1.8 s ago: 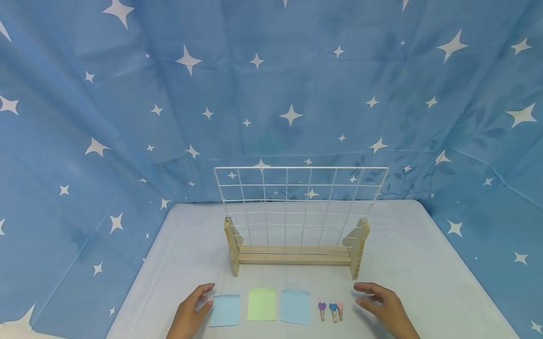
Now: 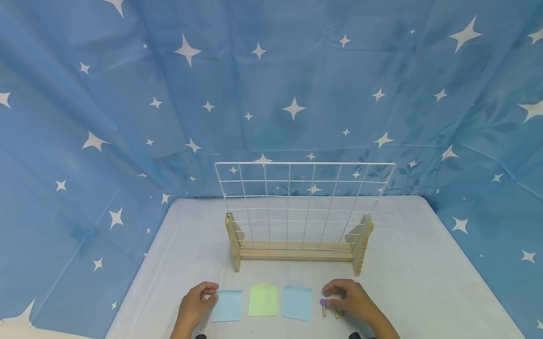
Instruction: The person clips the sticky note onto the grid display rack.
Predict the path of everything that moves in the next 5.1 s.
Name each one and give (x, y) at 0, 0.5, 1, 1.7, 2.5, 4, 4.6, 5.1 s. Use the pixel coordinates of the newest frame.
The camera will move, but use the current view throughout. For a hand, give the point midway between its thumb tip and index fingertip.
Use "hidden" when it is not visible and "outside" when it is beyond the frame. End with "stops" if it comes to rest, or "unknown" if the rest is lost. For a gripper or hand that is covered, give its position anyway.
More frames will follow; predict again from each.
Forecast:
light blue sticky note: (227, 306) (227, 306) (229, 306) (225, 298) (226, 291) (228, 282) (228, 280) (230, 276)
purple heart clothespin: (323, 306) (324, 306) (326, 302) (329, 293) (332, 281) (333, 265) (332, 260) (329, 257)
left hand: (220, 296) (220, 297) (218, 298) (211, 291) (212, 284) (215, 273) (216, 269) (218, 265)
right hand: (328, 299) (328, 302) (333, 301) (335, 293) (337, 278) (336, 265) (334, 260) (332, 256)

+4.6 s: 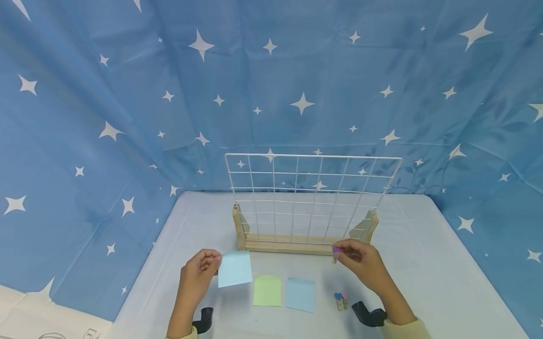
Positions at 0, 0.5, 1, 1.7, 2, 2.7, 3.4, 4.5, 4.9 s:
light blue sticky note: (235, 269) (236, 266) (238, 263) (242, 259) (243, 256) (248, 253) (251, 248) (251, 242) (251, 239)
purple heart clothespin: (336, 253) (334, 250) (332, 247) (332, 242) (331, 241) (331, 237) (326, 232) (322, 227) (318, 223)
left hand: (224, 259) (225, 254) (226, 251) (231, 246) (232, 244) (236, 240) (239, 235) (240, 230) (241, 227)
right hand: (339, 253) (337, 249) (336, 246) (336, 242) (335, 240) (334, 237) (329, 232) (326, 227) (322, 224)

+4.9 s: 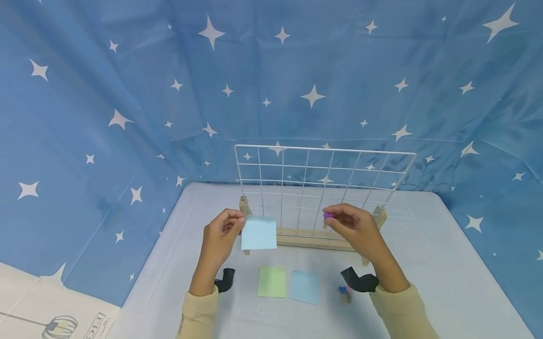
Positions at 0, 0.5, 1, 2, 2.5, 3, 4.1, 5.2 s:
light blue sticky note: (259, 233) (260, 230) (260, 226) (264, 222) (266, 221) (268, 219) (268, 210) (273, 204)
purple heart clothespin: (327, 218) (323, 214) (322, 212) (318, 208) (313, 206) (310, 204) (305, 197) (302, 190)
left hand: (249, 220) (249, 218) (250, 213) (254, 211) (256, 208) (258, 206) (257, 198) (263, 189)
right hand: (331, 220) (326, 215) (325, 212) (322, 209) (317, 207) (313, 203) (308, 196) (306, 189)

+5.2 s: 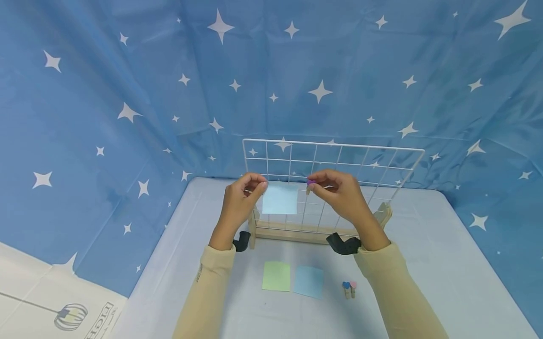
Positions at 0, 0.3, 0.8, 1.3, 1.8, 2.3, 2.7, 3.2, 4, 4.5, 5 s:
light blue sticky note: (280, 199) (279, 196) (280, 192) (279, 189) (279, 184) (279, 181) (278, 178) (278, 177) (278, 175) (278, 174) (276, 171)
purple heart clothespin: (310, 186) (309, 183) (309, 176) (309, 173) (307, 170) (301, 167) (296, 164) (292, 161) (286, 157) (281, 155) (278, 156)
left hand: (270, 184) (270, 182) (270, 178) (269, 174) (268, 170) (268, 167) (268, 165) stops
right hand: (313, 185) (313, 182) (313, 175) (314, 170) (311, 168) (304, 165) (301, 162) (297, 159) (291, 155) (284, 153) (282, 154)

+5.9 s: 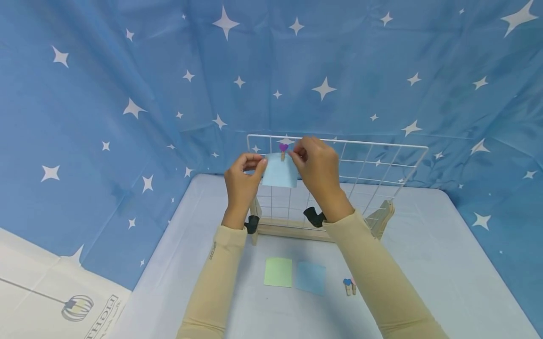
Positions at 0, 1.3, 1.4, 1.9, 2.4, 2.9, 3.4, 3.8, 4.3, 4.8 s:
left hand: (268, 160) (267, 173) (268, 176) (271, 188) (272, 196) (274, 201) (274, 210) (276, 215) (277, 225) (279, 233)
right hand: (298, 152) (310, 175) (312, 177) (323, 186) (331, 195) (337, 200) (342, 209) (346, 217) (350, 227) (351, 235)

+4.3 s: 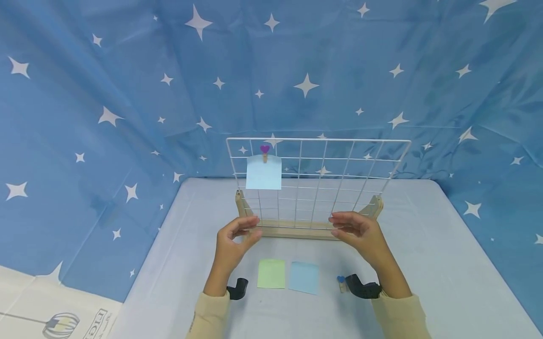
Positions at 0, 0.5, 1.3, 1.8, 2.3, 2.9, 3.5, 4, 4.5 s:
left hand: (263, 228) (265, 236) (269, 246) (269, 252) (267, 254) (265, 257) (264, 261) (263, 266) (260, 265)
right hand: (337, 225) (339, 234) (341, 249) (344, 255) (345, 262) (345, 270) (343, 279) stops

